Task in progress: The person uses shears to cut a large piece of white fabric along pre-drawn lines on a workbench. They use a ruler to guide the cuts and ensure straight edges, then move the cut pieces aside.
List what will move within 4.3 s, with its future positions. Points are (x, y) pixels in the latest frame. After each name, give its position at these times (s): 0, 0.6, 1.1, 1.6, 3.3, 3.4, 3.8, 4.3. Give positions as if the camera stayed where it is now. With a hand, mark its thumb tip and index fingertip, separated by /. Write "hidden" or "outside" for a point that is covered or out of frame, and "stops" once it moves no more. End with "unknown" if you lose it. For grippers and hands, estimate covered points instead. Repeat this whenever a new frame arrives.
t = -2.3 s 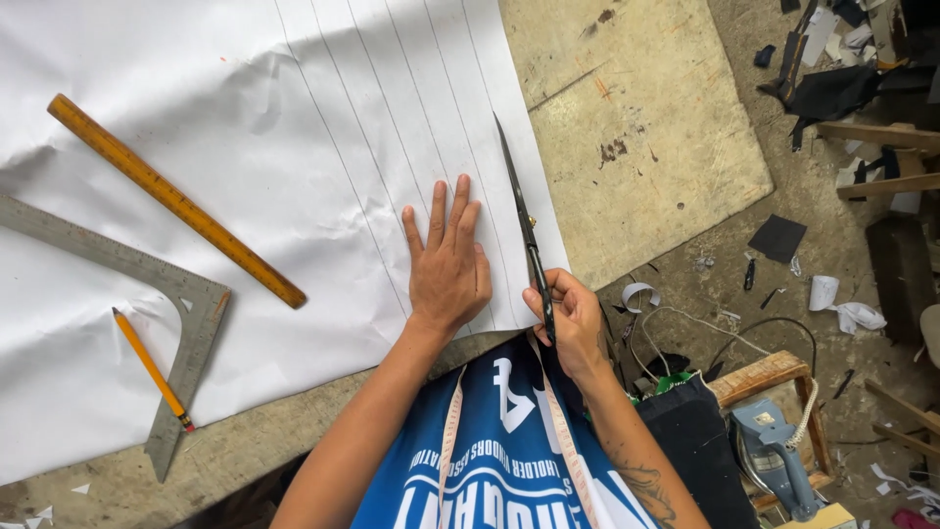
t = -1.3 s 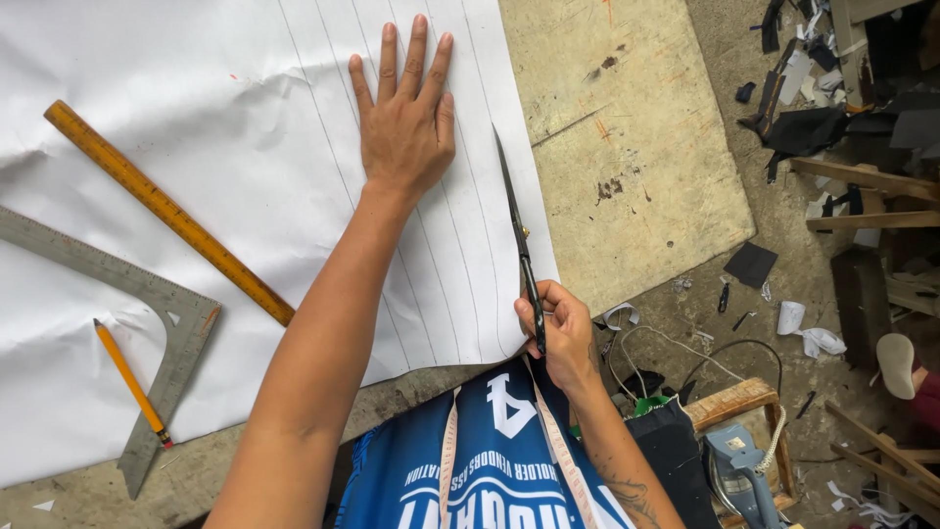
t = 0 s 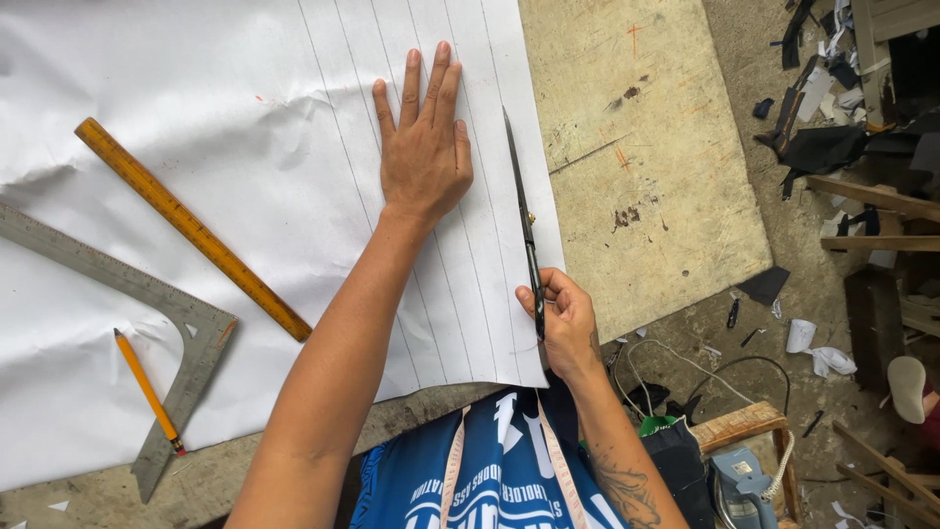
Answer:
large black tailor's shears: (526, 223) (521, 198) (515, 172) (509, 150) (506, 114) (504, 105) (502, 97) (496, 76)
right hand: (521, 291)/(522, 287) (515, 265)/(518, 259) (508, 239)/(512, 239) (504, 217)/(507, 221) (503, 184)/(511, 195) (501, 176)/(509, 187) (500, 168)/(508, 179) (494, 148)/(501, 157)

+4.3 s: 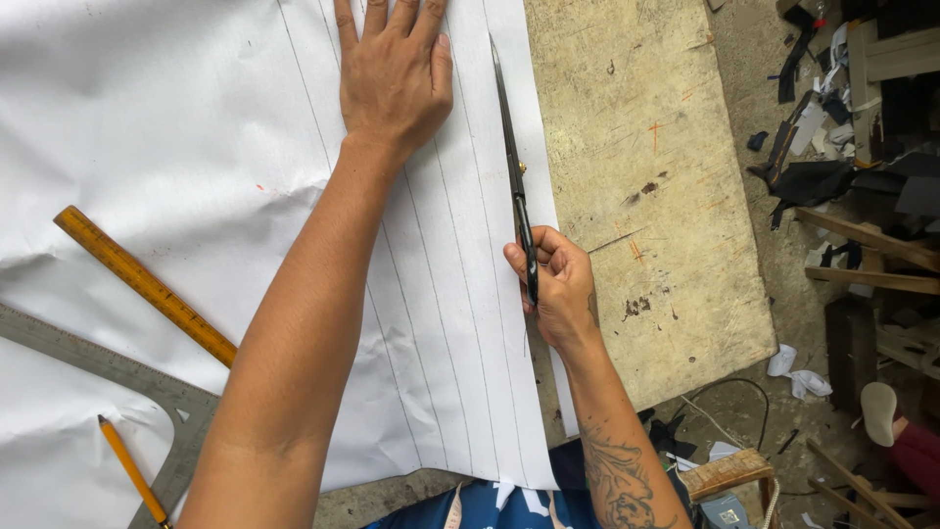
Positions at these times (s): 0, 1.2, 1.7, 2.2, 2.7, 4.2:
large black tailor's shears: (514, 170) (500, 110) (495, 85) (493, 74) (567, 141) (633, 522)
left hand: (444, 39)/outside (443, 37)/outside (440, 39)/outside (438, 41)/outside (448, 40)/outside (484, 414)/(472, 370)
right hand: (510, 245)/(515, 249) (492, 184)/(497, 192) (486, 160)/(494, 172) (483, 147)/(492, 160) (551, 242)/(560, 240) outside

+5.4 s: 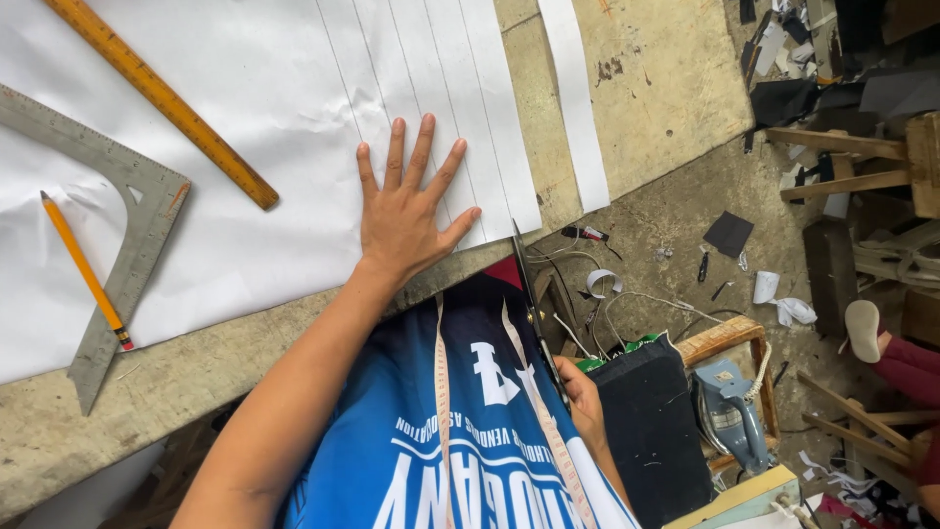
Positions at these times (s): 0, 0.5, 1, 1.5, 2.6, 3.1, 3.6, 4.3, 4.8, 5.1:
large black tailor's shears: (535, 316) (533, 309) (530, 306) (526, 291) (520, 261) (518, 244) (515, 228) (507, 191) (502, 172) (495, 151)
left hand: (480, 209)/(465, 139) (480, 209)/(464, 139) (479, 208)/(463, 138) (459, 194)/(464, 140) (447, 191)/(448, 130) stops
right hand: (562, 384)/(531, 371) (542, 377)/(531, 372) (534, 373)/(531, 370) (524, 354)/(526, 353) (517, 322)/(519, 325) (518, 308)/(519, 313) (511, 290)/(512, 294) (507, 254)/(509, 261) (497, 236)/(499, 241) (493, 213)/(497, 221)

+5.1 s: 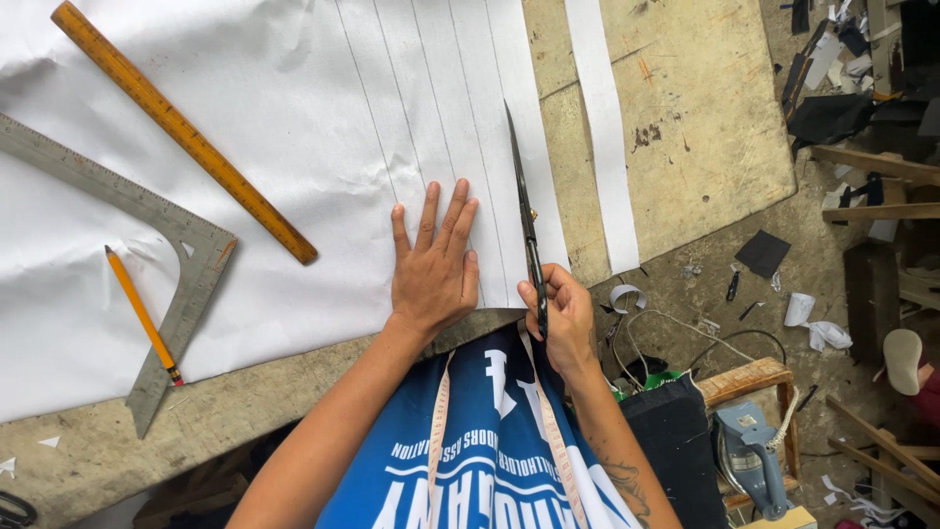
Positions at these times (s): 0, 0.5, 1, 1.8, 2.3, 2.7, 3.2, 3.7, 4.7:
large black tailor's shears: (526, 219) (523, 195) (519, 172) (511, 139) (506, 113) (504, 88) (498, 71) (496, 52) outside
right hand: (521, 281)/(524, 287) (517, 259)/(522, 268) (511, 237)/(518, 248) (501, 205)/(508, 215) (499, 180)/(505, 191) (498, 155)/(503, 170) (491, 138)/(496, 153) (487, 119)/(495, 132) (478, 58)/(490, 78)

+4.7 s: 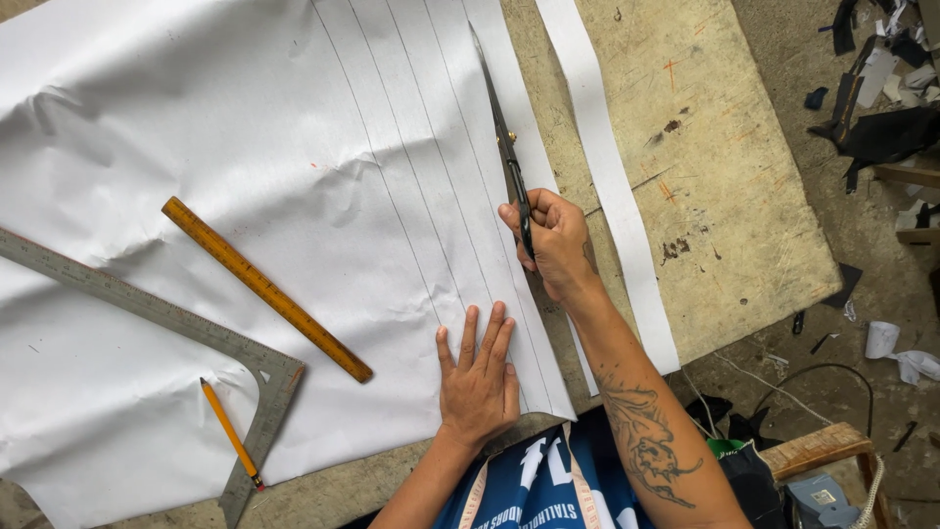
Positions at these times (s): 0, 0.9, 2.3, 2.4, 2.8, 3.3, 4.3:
large black tailor's shears: (505, 144) (499, 120) (491, 105) (491, 103) (487, 90) (484, 85) (472, 43)
left hand: (510, 369)/(510, 317) (509, 369)/(509, 319) (424, 16)/outside stops
right hand: (503, 206)/(516, 217) (498, 184)/(512, 197) (492, 168)/(506, 181) (492, 167)/(508, 181) (488, 155)/(504, 169) (485, 148)/(499, 160) (472, 110)/(490, 125)

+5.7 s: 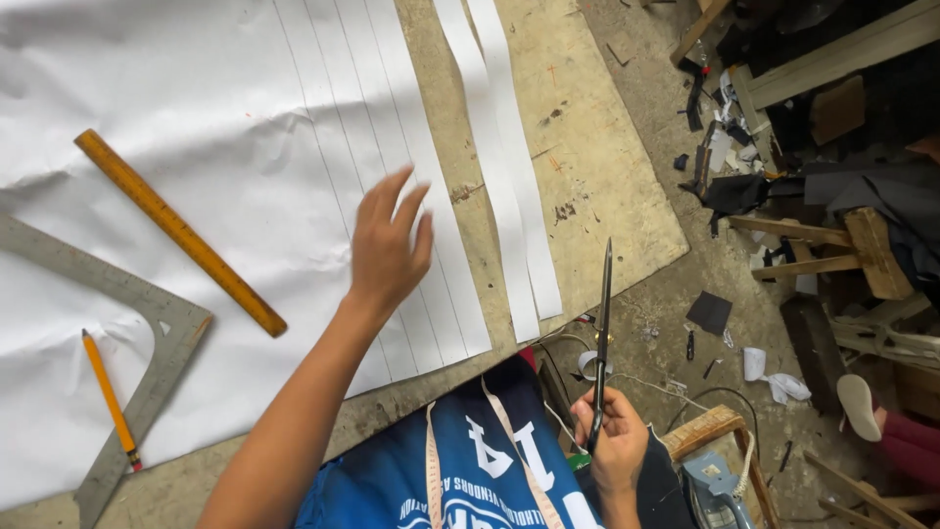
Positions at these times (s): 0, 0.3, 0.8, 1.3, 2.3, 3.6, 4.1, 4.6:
large black tailor's shears: (602, 341) (578, 330) (535, 397) (497, 448) (484, 421) (479, 403) (473, 383) (469, 363)
left hand: (429, 213)/(429, 185) (429, 293)/(414, 243) (425, 295)/(408, 243) (428, 327)/(415, 277) (426, 329)/(412, 279) (409, 323)/(414, 278) (408, 323)/(406, 274) (408, 322)/(403, 273)
right hand: (578, 403)/(583, 398) (577, 401)/(579, 395) (560, 461)/(556, 459) (505, 516)/(502, 512) (483, 491)/(490, 489) (467, 461)/(480, 468) (462, 440)/(475, 449) (458, 418)/(470, 427)

